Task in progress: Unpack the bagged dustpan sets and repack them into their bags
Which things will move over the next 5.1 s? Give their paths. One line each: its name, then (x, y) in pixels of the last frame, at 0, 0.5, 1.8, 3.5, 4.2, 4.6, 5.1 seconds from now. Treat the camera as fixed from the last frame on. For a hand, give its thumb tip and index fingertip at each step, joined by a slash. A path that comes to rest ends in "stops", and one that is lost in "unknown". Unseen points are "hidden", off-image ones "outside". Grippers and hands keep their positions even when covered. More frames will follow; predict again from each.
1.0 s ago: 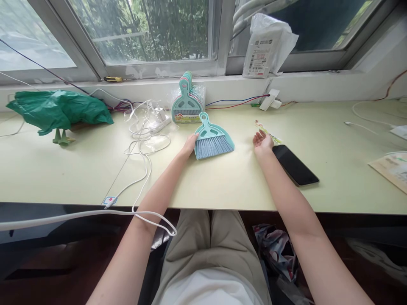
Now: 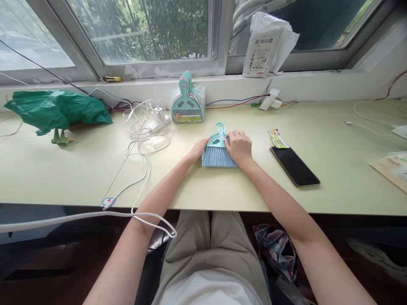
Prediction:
mint green dustpan: (219, 150) (220, 152) (203, 147) (202, 148) (203, 148) (207, 147) (221, 152)
mint hand brush with blue bristles: (219, 147) (220, 148) (238, 149) (240, 148) (241, 150) (243, 149) (235, 148)
left hand: (210, 137)/(215, 143) (211, 138)/(213, 146) (190, 139)/(191, 143) (182, 132)/(186, 133) (190, 139)/(190, 141) (190, 141)/(190, 145) (210, 148)/(205, 152)
right hand: (228, 137)/(227, 138) (224, 140)/(225, 144) (242, 138)/(243, 141) unknown

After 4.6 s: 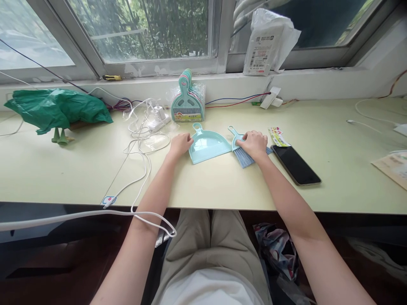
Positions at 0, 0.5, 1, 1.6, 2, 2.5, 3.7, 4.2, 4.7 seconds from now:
mint green dustpan: (208, 146) (221, 151) (240, 157) (238, 156) (240, 156) (240, 156) (240, 154) (238, 154) (229, 154)
mint hand brush with blue bristles: (244, 148) (236, 147) (237, 152) (235, 151) (237, 151) (237, 153) (238, 152) (236, 151) (226, 152)
left hand: (190, 140)/(190, 144) (211, 147)/(205, 151) (230, 162)/(225, 163) (215, 149)/(218, 147) (216, 149)/(220, 149) (214, 148)/(216, 144) (213, 148)/(215, 148) (211, 146)/(215, 146) (218, 139)/(222, 139)
right hand: (239, 141)/(243, 141) (233, 139)/(235, 138) (229, 144)/(230, 142) (229, 144)/(230, 142) (229, 144)/(230, 142) (230, 148)/(230, 146) (228, 149)/(229, 147) (228, 149)/(227, 144) (222, 142)/(226, 141)

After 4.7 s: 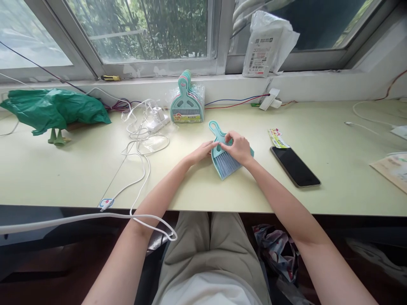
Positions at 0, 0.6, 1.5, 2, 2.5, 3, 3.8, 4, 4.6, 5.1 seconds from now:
mint green dustpan: (228, 155) (216, 139) (211, 138) (209, 138) (214, 142) (215, 141) (215, 131) stops
mint hand brush with blue bristles: (226, 153) (215, 138) (210, 136) (208, 136) (213, 138) (214, 137) (213, 127) stops
colorful paper label card: (278, 138) (278, 136) (243, 144) (247, 126) (217, 146) (218, 148) (220, 136) stops
left hand: (217, 141)/(222, 140) (206, 138)/(207, 128) (205, 140)/(204, 134) (202, 137)/(201, 132) (207, 139)/(208, 140) (208, 147)/(208, 138) (206, 139)/(204, 131) stops
right hand: (222, 143)/(225, 142) (258, 139)/(265, 133) (244, 146)/(248, 138) (249, 128)/(248, 122) (226, 144)/(223, 139) (228, 143)/(226, 139) (220, 138)/(218, 136) (220, 139)/(218, 139) stops

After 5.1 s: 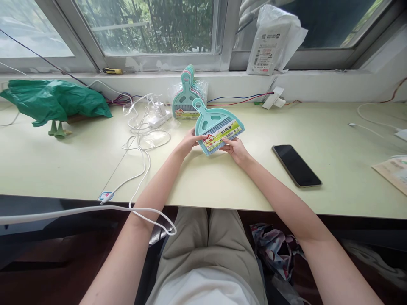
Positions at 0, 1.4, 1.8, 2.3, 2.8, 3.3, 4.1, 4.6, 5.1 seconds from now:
mint green dustpan: (218, 129) (217, 130) (218, 129) (215, 131) (215, 132) (215, 133) (214, 134) stops
mint hand brush with blue bristles: (216, 125) (215, 126) (216, 125) (213, 127) (213, 128) (213, 128) (212, 131) stops
clear plastic bag: (155, 126) (155, 126) (155, 126) (155, 126) (155, 131) (157, 131) (161, 128) (177, 125) (194, 113)
left hand: (208, 137)/(207, 129) (207, 138)/(207, 130) (203, 128)/(207, 130) (176, 131)/(174, 125) (173, 135)/(172, 131) (178, 135)/(175, 132) (176, 137)/(178, 120) (181, 136)/(188, 128) (190, 135)/(204, 125)

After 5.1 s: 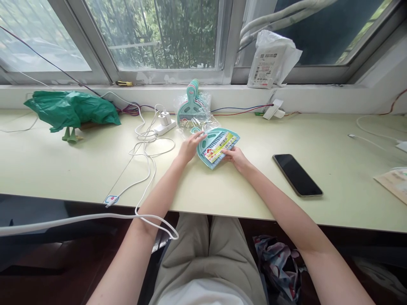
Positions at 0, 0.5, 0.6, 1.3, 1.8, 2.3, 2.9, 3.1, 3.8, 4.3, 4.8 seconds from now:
mint green dustpan: (216, 145) (217, 143) (218, 143) (221, 135) (222, 134) (225, 132) (223, 133) (225, 131) stops
mint hand brush with blue bristles: (214, 141) (214, 140) (216, 138) (219, 132) (221, 130) (223, 128) (221, 129) (223, 127) stops
colorful paper label card: (221, 148) (221, 147) (221, 146) (225, 141) (227, 141) (228, 140) (227, 140) (229, 139) (229, 139) (227, 140) (228, 143)
clear plastic bag: (198, 124) (202, 122) (205, 121) (210, 120) (212, 122) (215, 122) (216, 122) (219, 122) (220, 123) stops
left hand: (194, 143)/(207, 133) (198, 137)/(204, 130) (204, 137)/(207, 129) (208, 136)/(209, 136) (216, 142)/(218, 140) (219, 149)/(220, 141) (214, 138)/(216, 138) (220, 144)/(220, 140) (220, 146)/(220, 142) stops
right hand: (221, 150)/(220, 149) (221, 149)/(220, 147) (220, 149)/(220, 147) (225, 145)/(227, 141) (226, 144)/(229, 140) (228, 143)/(231, 139) (226, 144)/(229, 140) (228, 142)/(232, 139) (228, 142)/(231, 140) (236, 137)/(234, 138) (243, 135)/(240, 138)

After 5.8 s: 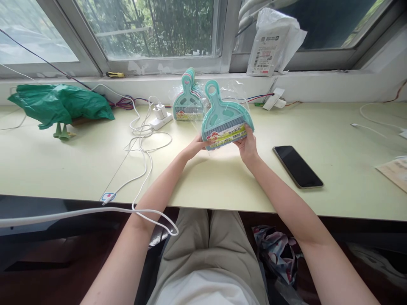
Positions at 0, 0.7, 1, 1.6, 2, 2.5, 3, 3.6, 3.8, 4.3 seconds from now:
clear plastic bag: (225, 113) (221, 112) (221, 113) (224, 117) (221, 120) stops
right hand: (246, 124)/(240, 128) (235, 129)/(235, 126) (229, 135)/(230, 129) (231, 133)/(232, 127) (229, 135)/(229, 130) stops

